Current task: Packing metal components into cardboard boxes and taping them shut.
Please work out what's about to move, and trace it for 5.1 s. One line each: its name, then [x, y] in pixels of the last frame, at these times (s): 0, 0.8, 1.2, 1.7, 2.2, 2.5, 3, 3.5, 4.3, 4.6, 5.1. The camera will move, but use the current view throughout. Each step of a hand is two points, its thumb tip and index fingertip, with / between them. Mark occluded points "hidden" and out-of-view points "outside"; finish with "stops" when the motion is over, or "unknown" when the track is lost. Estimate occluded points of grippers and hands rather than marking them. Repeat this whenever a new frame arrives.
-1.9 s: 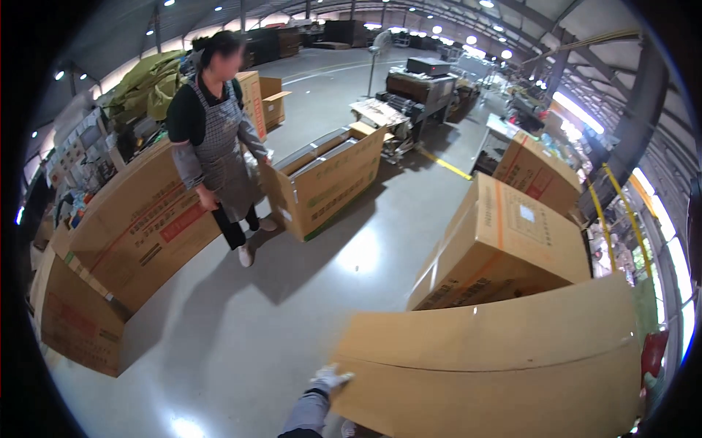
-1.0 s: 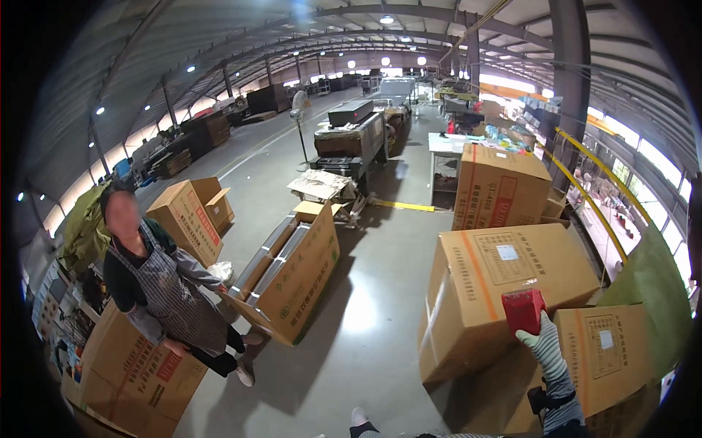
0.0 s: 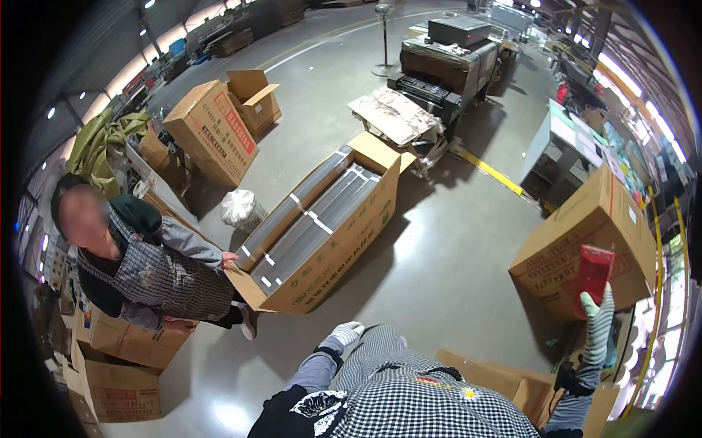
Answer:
red tape dispenser: [593, 279] [553, 169] [556, 132] [553, 107] [504, 34] [464, 20] stops
left hand: [363, 329]/[360, 326] [428, 185]/[422, 188] [447, 168]/[442, 172] [468, 129]/[462, 132] [482, 123]/[478, 129] [482, 147]/[482, 156] [479, 120]/[480, 128] [491, 100]/[490, 106] [495, 82]/[496, 89] [500, 85]/[497, 90] [504, 64]/[504, 67]
right hand: [585, 295]/[594, 276] [555, 172]/[555, 171] [551, 136]/[558, 137] [545, 109]/[550, 107] [508, 46]/[507, 37] [470, 25]/[466, 19] [473, 19]/[469, 12] [516, 40]/[515, 38] [519, 38]/[517, 34] [521, 44]/[521, 41] [516, 46]/[515, 44]

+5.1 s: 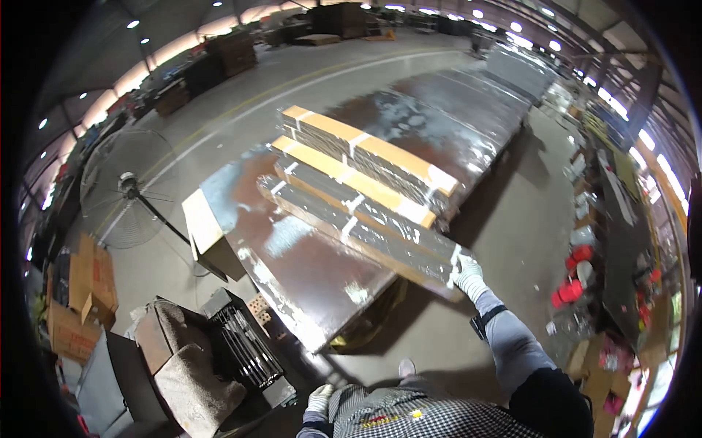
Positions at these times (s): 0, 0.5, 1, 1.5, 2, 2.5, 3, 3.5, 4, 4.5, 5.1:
long wrapped pack of metal strips: [349, 230] [356, 229] [351, 240] [290, 324] [259, 349] [237, 324] [237, 324] hidden hidden hidden hidden
long wrapped pack of metal strips: [362, 209] [362, 199] [361, 218] [285, 300] [245, 327] [224, 305] [224, 305] hidden hidden hidden hidden
long wrapped pack of metal strips: [349, 177] [349, 177] [349, 177] [349, 177] [349, 177] [349, 177] [349, 177] [330, 226] [324, 237] [329, 234] [318, 327]
long wrapped pack of metal strips: [351, 160] [351, 160] [351, 160] hidden hidden hidden [345, 157] [357, 173] [345, 188] [345, 217] [314, 303]
left hand: [333, 386]/[335, 385] [411, 278]/[406, 285] [413, 271]/[410, 275] [363, 307]/[358, 313] [300, 334]/[298, 337] [296, 327]/[303, 327] [368, 273]/[371, 273] [389, 290]/[384, 293] [391, 293]/[400, 288] [417, 274]/[413, 272] [379, 312]/[378, 315]
right hand: [456, 276]/[463, 257] [439, 265]/[443, 238] [437, 272]/[433, 240] [385, 281]/[363, 260] [306, 311]/[281, 291] [319, 219]/[306, 189] [414, 199]/[418, 185] [414, 223]/[412, 199] [412, 238]/[406, 214] [397, 254]/[397, 227] [415, 288]/[394, 264]

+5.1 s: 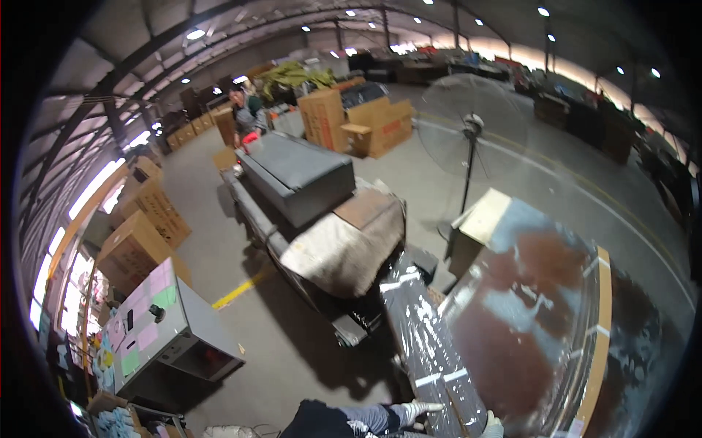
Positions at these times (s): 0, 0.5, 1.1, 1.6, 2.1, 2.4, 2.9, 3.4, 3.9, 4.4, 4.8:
long wrapped pack of metal strips: [419, 356] [386, 326] [396, 300] [401, 298] [401, 298] hidden hidden hidden hidden hidden hidden
long wrapped pack of metal strips: [443, 348] [404, 314] [414, 285] [419, 282] [419, 282] hidden hidden hidden hidden hidden hidden
long wrapped pack of metal strips: [588, 334] [588, 334] [588, 334] [588, 334] [552, 360] [536, 353] [527, 370] [489, 362] [406, 343] [393, 319] [406, 305]
long wrapped pack of metal strips: [602, 332] [602, 332] [602, 332] [602, 332] [602, 332] [598, 363] [566, 382] [521, 367] [423, 338] [400, 304] [412, 280]
left hand: [439, 408]/[436, 407] [412, 361]/[411, 357] [400, 314]/[401, 314] [435, 369]/[439, 373] [478, 421]/[468, 426] outside outside [485, 426]/[476, 426] [429, 371]/[414, 379] [407, 336]/[406, 343] [363, 315]/[366, 315]
right hand: [464, 437]/[490, 412] [446, 378]/[463, 349] [440, 307]/[450, 283] [559, 399]/[583, 387] outside/[529, 431] outside outside outside/[516, 436] [456, 399]/[473, 367] [432, 359]/[447, 329] [420, 301]/[423, 280]

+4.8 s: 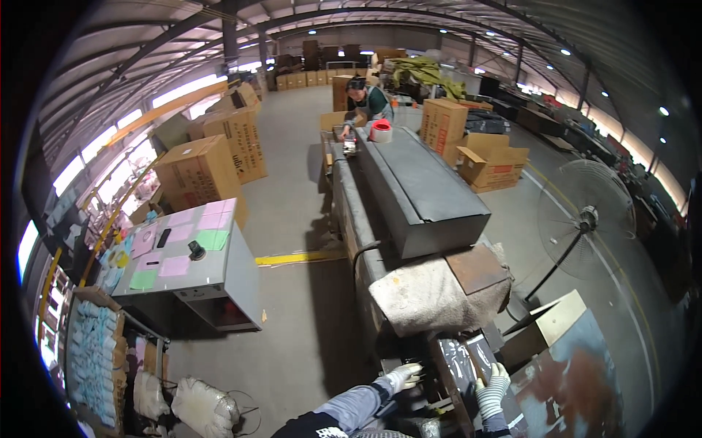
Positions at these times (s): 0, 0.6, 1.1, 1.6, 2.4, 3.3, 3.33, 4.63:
long wrapped pack of metal strips: [456, 370] [385, 209] stops
long wrapped pack of metal strips: [483, 359] [402, 212] stops
left hand: [418, 368]/[419, 367] [269, 406]/[269, 401] [253, 344]/[256, 346] [253, 293]/[254, 297] [257, 228]/[258, 233] [272, 200]/[270, 204] [271, 200]/[270, 203] [278, 159]/[278, 161]
right hand: [479, 384]/[493, 367] [348, 363]/[349, 349] [297, 309]/[298, 297] [307, 247]/[310, 238] [310, 221]/[314, 218] [322, 242]/[326, 245] [322, 241]/[326, 244] [323, 188]/[325, 191]

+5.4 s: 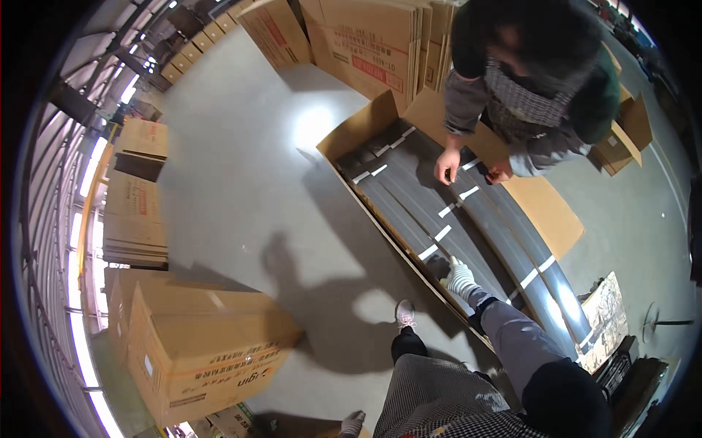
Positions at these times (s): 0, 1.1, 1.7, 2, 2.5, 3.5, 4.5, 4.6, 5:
long wrapped pack of metal strips: [426, 252] [424, 258] [593, 429] [560, 394] [564, 382] [591, 399] [544, 383] [534, 380] [541, 373]
left hand: [361, 416]/[360, 413] [375, 246]/[404, 244] [517, 431]/[554, 392] [417, 335]/[423, 309] [445, 339]/[448, 326] [565, 379]/[560, 354] [434, 335]/[432, 328] [410, 337]/[415, 326] [407, 361]/[423, 341]
right hand: [440, 283]/[450, 258] [488, 398]/[519, 361] outside/[584, 433] [552, 411]/[557, 397] [564, 395]/[561, 383] [586, 397]/[580, 392] [573, 403]/[569, 394] [573, 400]/[569, 390] [589, 395]/[585, 379]

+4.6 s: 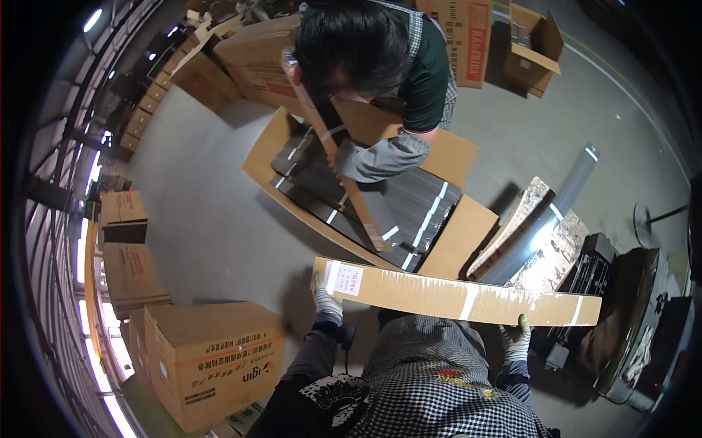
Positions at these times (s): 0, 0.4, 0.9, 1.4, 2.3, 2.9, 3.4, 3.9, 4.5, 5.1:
long wrapped pack of metal strips: [467, 301] [468, 291] [460, 300] [466, 301] [569, 318] [582, 322] [567, 311] [557, 311] [515, 285] [534, 275]
long wrapped pack of metal strips: [552, 216] [552, 216] [552, 216] [552, 216] [552, 216] [539, 210] [535, 214] [549, 217] [524, 212] [521, 225]
left hand: [318, 276]/[328, 270] [320, 295]/[338, 281] [316, 286]/[333, 274] [317, 276]/[330, 266] [506, 291]/[503, 276] [472, 289]/[474, 282] [440, 306]/[434, 293] [463, 309]/[462, 280] [429, 295]/[443, 264] [452, 327]/[459, 302]
right hand: [526, 316]/[523, 307] [532, 304]/[526, 289] [526, 312]/[521, 301] [528, 317]/[524, 309] [585, 335]/[582, 330] [530, 346]/[523, 344] [562, 320]/[552, 320] [546, 303]/[541, 299] [478, 314]/[485, 303] [513, 306]/[527, 296]

